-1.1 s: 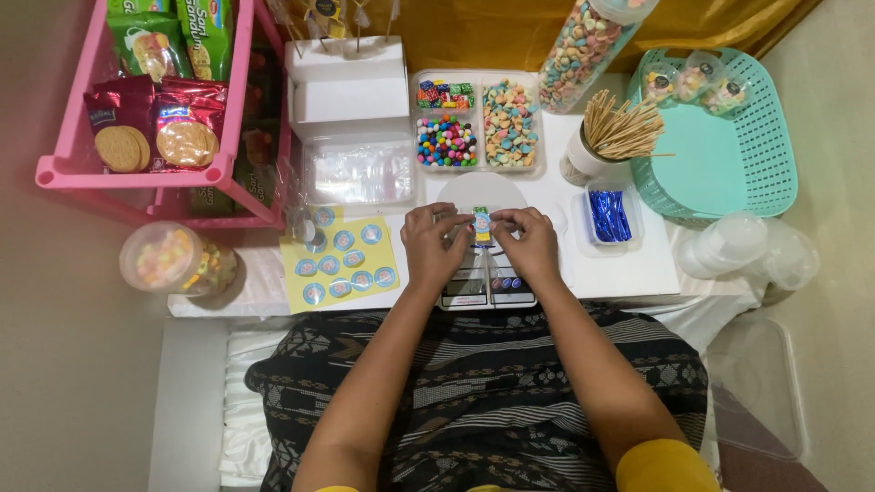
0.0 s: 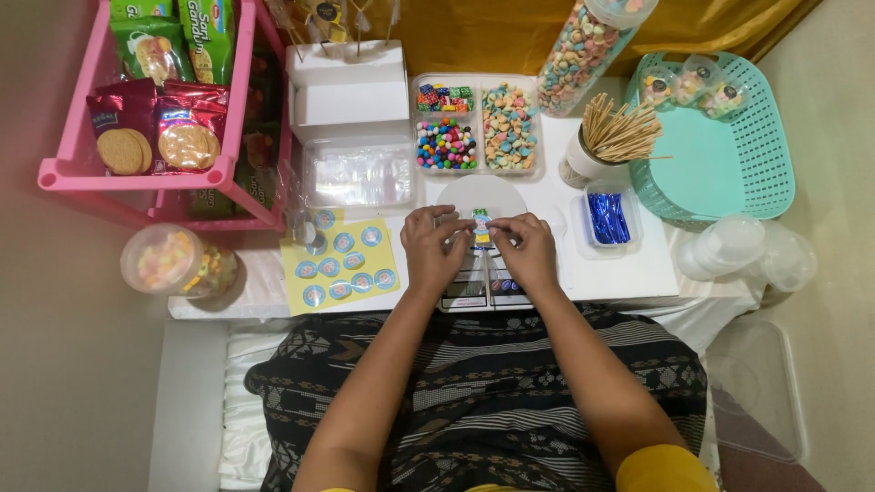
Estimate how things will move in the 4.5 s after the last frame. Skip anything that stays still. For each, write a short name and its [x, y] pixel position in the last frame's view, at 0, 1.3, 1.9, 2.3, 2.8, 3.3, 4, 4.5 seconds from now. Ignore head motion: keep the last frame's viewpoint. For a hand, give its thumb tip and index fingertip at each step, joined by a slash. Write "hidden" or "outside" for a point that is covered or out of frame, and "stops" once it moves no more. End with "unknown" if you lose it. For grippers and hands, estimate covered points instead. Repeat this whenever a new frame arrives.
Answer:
left hand: [466, 232]/[472, 224] [456, 230]/[476, 214] [466, 228]/[472, 211] [470, 230]/[472, 220] [461, 222]/[450, 206] [468, 231]/[457, 210] [472, 230]/[464, 229] [467, 227]/[461, 228]
right hand: [491, 236]/[491, 227] [495, 228]/[491, 219] [493, 227]/[493, 215] [485, 233]/[487, 222] [494, 222]/[502, 209] [482, 231]/[494, 205] stops

